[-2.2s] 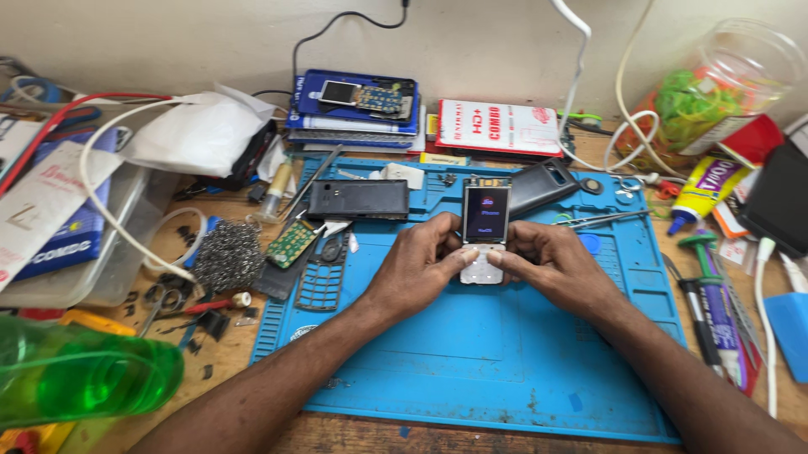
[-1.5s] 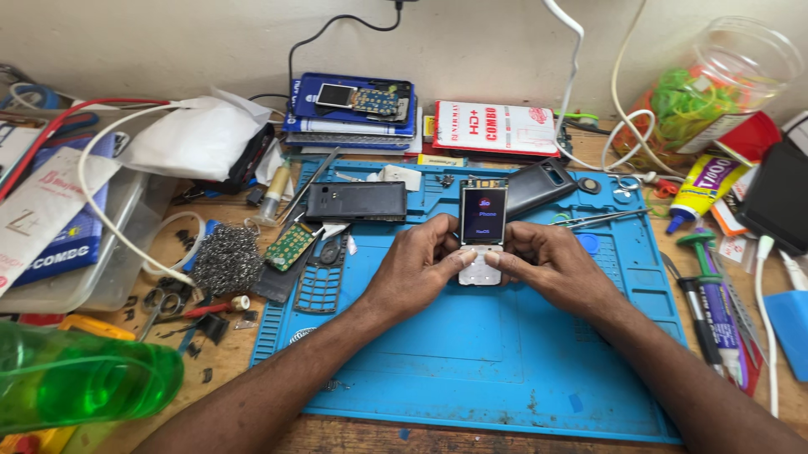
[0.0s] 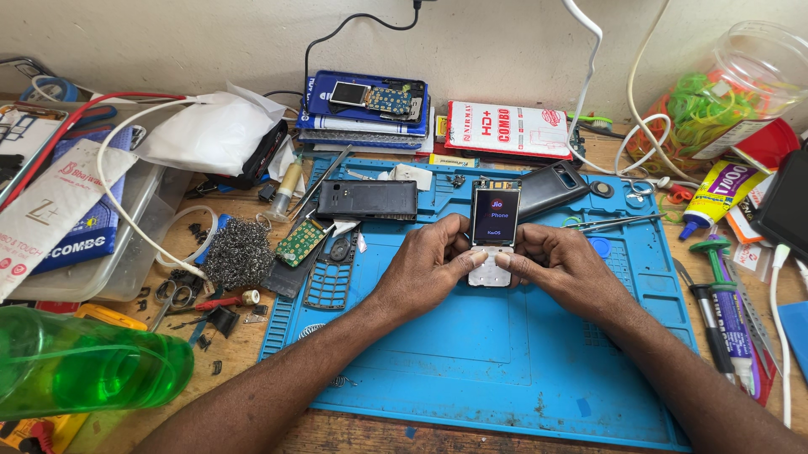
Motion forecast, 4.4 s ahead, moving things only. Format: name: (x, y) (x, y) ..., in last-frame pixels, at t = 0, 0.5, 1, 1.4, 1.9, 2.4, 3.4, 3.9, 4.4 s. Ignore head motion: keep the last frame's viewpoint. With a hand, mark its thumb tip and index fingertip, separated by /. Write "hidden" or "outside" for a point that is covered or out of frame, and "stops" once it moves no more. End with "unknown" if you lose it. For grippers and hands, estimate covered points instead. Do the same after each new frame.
left hand: (483, 257)/(478, 243) (482, 257)/(478, 242) (483, 258)/(478, 244) (483, 258)/(477, 244) (476, 256)/(472, 245) (481, 257)/(483, 241) (487, 262)/(505, 248) (484, 245)/(483, 236) (485, 246)/(480, 238)
right hand: (501, 262)/(493, 257) (500, 262)/(493, 258) (501, 263)/(494, 257) (501, 263)/(494, 259) (496, 261)/(487, 257) (497, 264)/(498, 257) (551, 256)/(520, 232) (498, 256)/(504, 261) (500, 254)/(490, 252)

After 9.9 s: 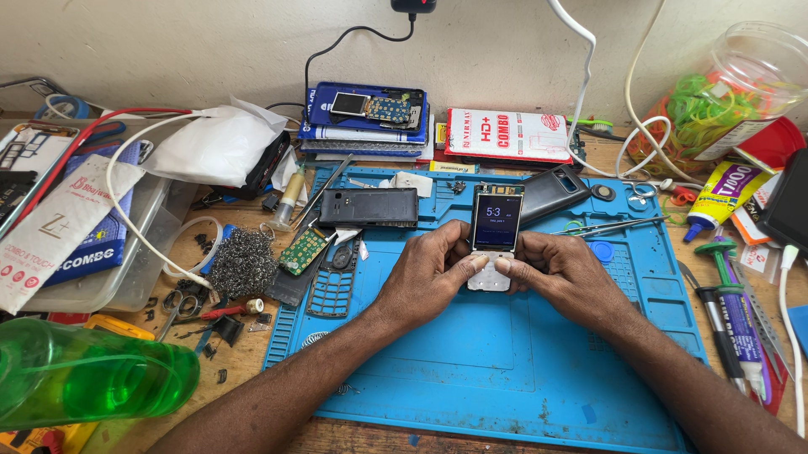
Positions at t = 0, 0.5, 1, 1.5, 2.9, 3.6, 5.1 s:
right hand: (502, 266)/(497, 266) (502, 266)/(494, 263) (498, 267)/(494, 254) (498, 271)/(496, 262) (503, 274)/(493, 251) stops

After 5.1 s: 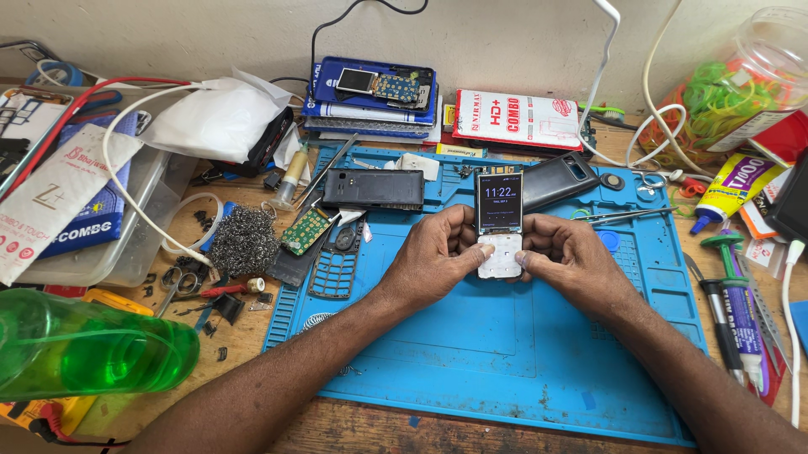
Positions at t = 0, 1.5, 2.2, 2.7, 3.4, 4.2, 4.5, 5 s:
right hand: (519, 259)/(501, 233) (506, 257)/(500, 245) (498, 257)/(494, 242) stops

